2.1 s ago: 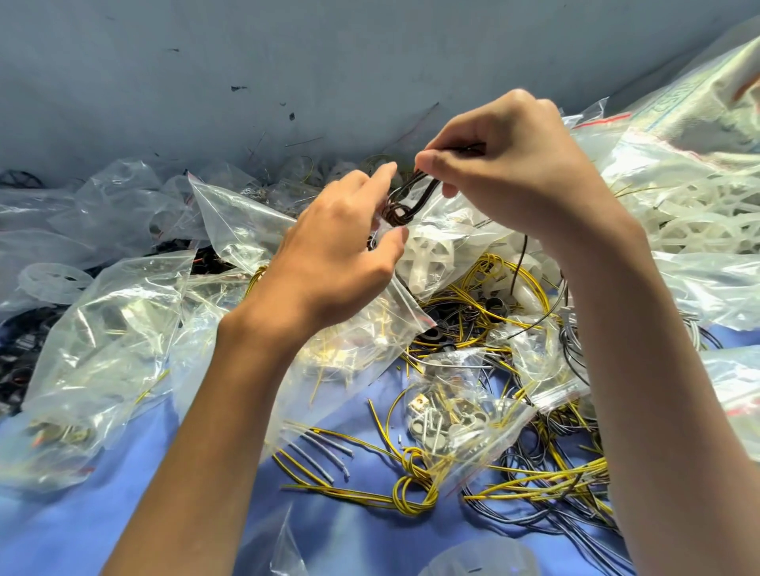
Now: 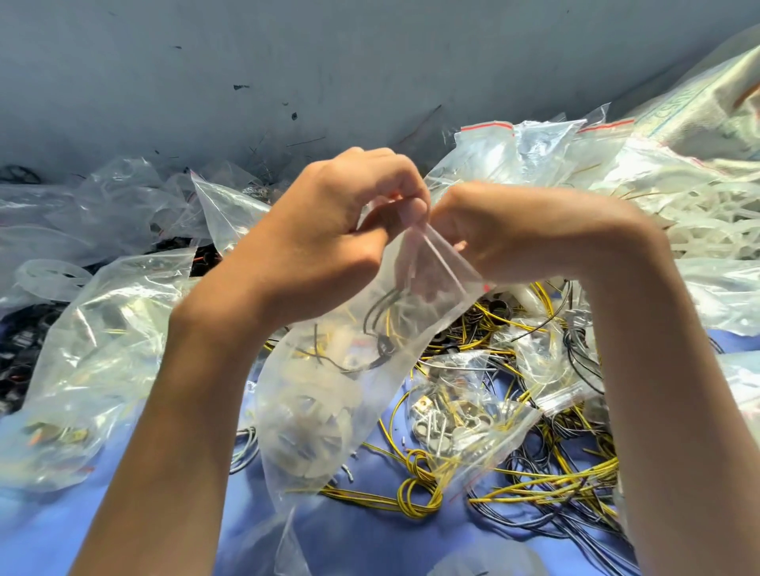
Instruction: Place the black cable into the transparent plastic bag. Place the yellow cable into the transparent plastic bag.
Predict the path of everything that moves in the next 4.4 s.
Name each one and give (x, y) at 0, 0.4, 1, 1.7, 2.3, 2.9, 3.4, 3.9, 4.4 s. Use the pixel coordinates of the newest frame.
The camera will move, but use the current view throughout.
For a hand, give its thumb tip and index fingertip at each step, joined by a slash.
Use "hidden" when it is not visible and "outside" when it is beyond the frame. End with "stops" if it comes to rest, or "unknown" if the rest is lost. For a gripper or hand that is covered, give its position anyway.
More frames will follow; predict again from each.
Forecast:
black cable: (382, 323) (377, 326) (365, 334) (382, 337) (383, 336) (383, 334) (384, 334) (382, 333) (377, 334)

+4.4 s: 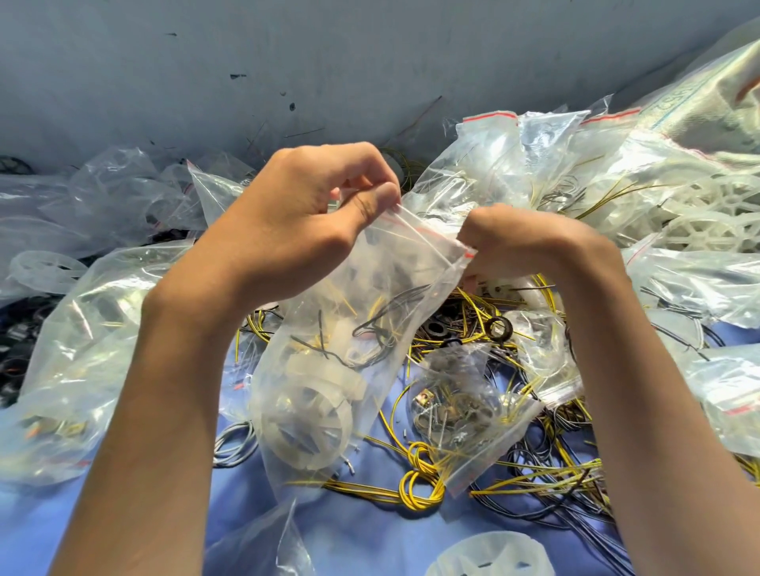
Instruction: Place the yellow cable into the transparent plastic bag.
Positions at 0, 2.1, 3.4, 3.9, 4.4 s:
transparent zip bag with white wheels: (347, 340) (361, 353) (363, 353) (385, 352) (385, 352)
black cable: (380, 325) (391, 332) (393, 326) (431, 329) (431, 329)
yellow cable: (473, 311) (517, 187) (369, 177) (361, 128) (376, 94)
left hand: (400, 191)/(405, 210) (433, 222)/(426, 243) (365, 160)/(360, 175) (367, 112)/(356, 110) (362, 107)/(305, 44)
right hand: (455, 271)/(468, 281) (427, 129)/(449, 77) (399, 155)/(386, 205) (353, 186)/(376, 210) (387, 108)/(388, 176)

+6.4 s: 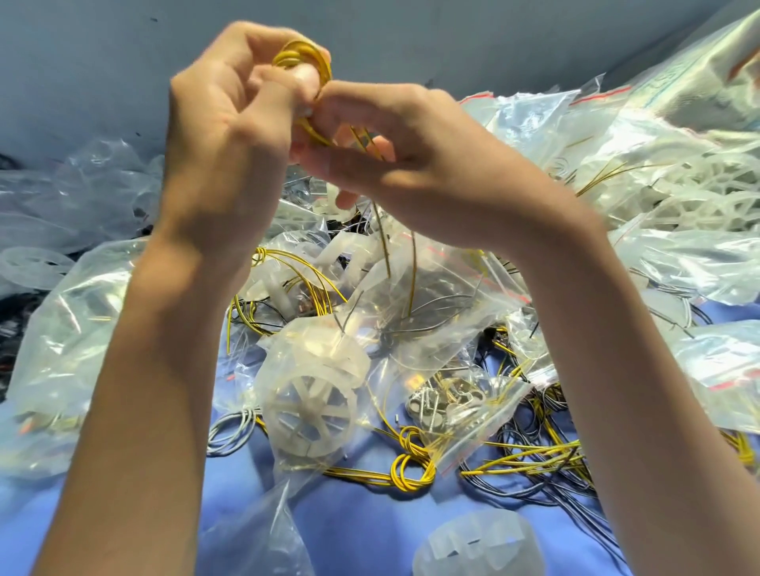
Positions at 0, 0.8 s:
yellow cable: (306, 77) (362, 80)
left hand: (306, 51)/(312, 52) (352, 115)/(349, 106)
right hand: (294, 150)/(312, 165) (424, 85)/(403, 88)

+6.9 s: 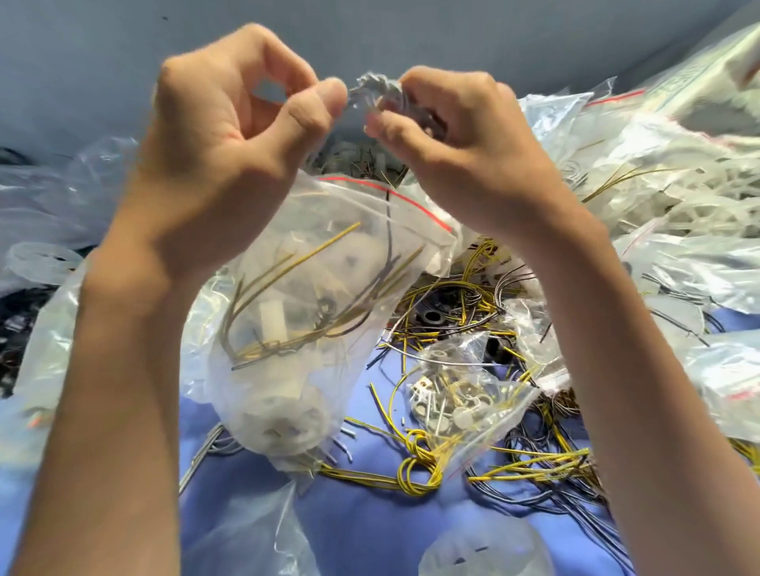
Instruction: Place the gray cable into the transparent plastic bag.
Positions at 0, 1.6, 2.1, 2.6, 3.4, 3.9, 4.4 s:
transparent zip bag with white wheels: (311, 309) (324, 313) (339, 327) stops
black cable: (362, 303) (374, 318) (392, 324) (392, 325) (396, 335) (394, 339) (393, 344)
yellow cable: (297, 327) (322, 322) (337, 327) (338, 327) (333, 333) (331, 335) (329, 337)
gray cable: (382, 95) (325, 48) (357, 59) (370, 127) (379, 271) (349, 280) (329, 302)
left hand: (340, 72)/(324, 113) (320, 20)/(335, 87) (364, 74)/(371, 121) (402, 137)/(374, 209) (395, 97)/(332, 191) unknown
right hand: (369, 114)/(414, 145) (369, 35)/(357, 94) (392, 31)/(374, 104) (378, 119)/(377, 155) (395, 215)/(358, 224) (390, 223)/(348, 214) (382, 225)/(338, 245)

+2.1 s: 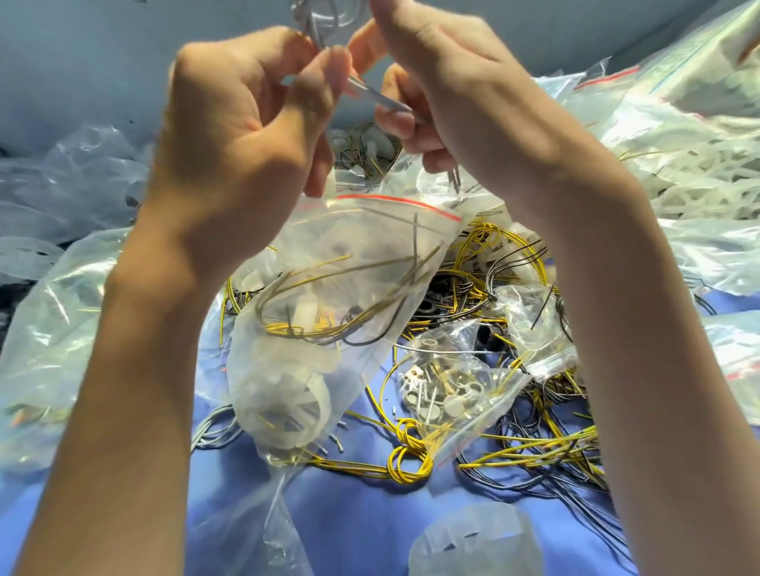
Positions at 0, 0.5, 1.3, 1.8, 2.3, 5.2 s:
transparent zip bag with white wheels: (323, 315) (324, 315) (327, 315) (326, 315) (324, 316) (337, 243)
black cable: (378, 311) (377, 312) (381, 322) (378, 326) (376, 330) (384, 255)
yellow cable: (321, 315) (321, 315) (316, 321) (313, 323) (310, 325) (331, 296)
gray cable: (332, 30) (349, 104) (363, 257) (332, 266) (309, 288) (323, 278)
left hand: (340, 45)/(350, 98) (382, 113)/(356, 191) (372, 70)/(311, 173) unknown
right hand: outside/(353, 80) (357, 95)/(359, 136) (378, 198)/(340, 208) (373, 206)/(329, 197) (364, 209)/(319, 230) (352, 72)/(377, 129)

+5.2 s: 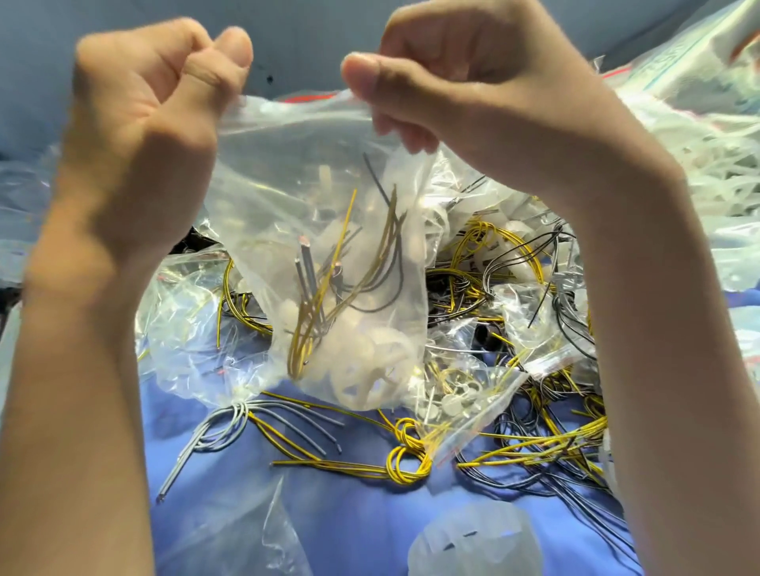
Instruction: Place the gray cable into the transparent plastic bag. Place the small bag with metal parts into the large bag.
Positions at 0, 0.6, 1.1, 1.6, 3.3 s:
transparent zip bag with white wheels: (332, 243) (331, 252) (321, 267) (324, 267) (236, 291)
black cable: (380, 255) (373, 261) (347, 267) (350, 267) (288, 291)
yellow cable: (327, 297) (326, 300) (313, 316) (314, 313) (229, 346)
gray cable: (318, 279) (314, 288) (304, 297) (307, 291) (229, 313)
clear zip bag of white parts and wires: hidden hidden (463, 164) (462, 170) (461, 183)
left hand: (242, 30)/(230, 116) (269, 45)/(215, 154) (283, 41)/(239, 137) (293, 61)/(244, 157) (203, 41)/(166, 134)
right hand: (345, 71)/(371, 128) (351, 81)/(379, 137) (415, 258)/(435, 238) (400, 268)/(429, 254) (348, 300)/(337, 286)

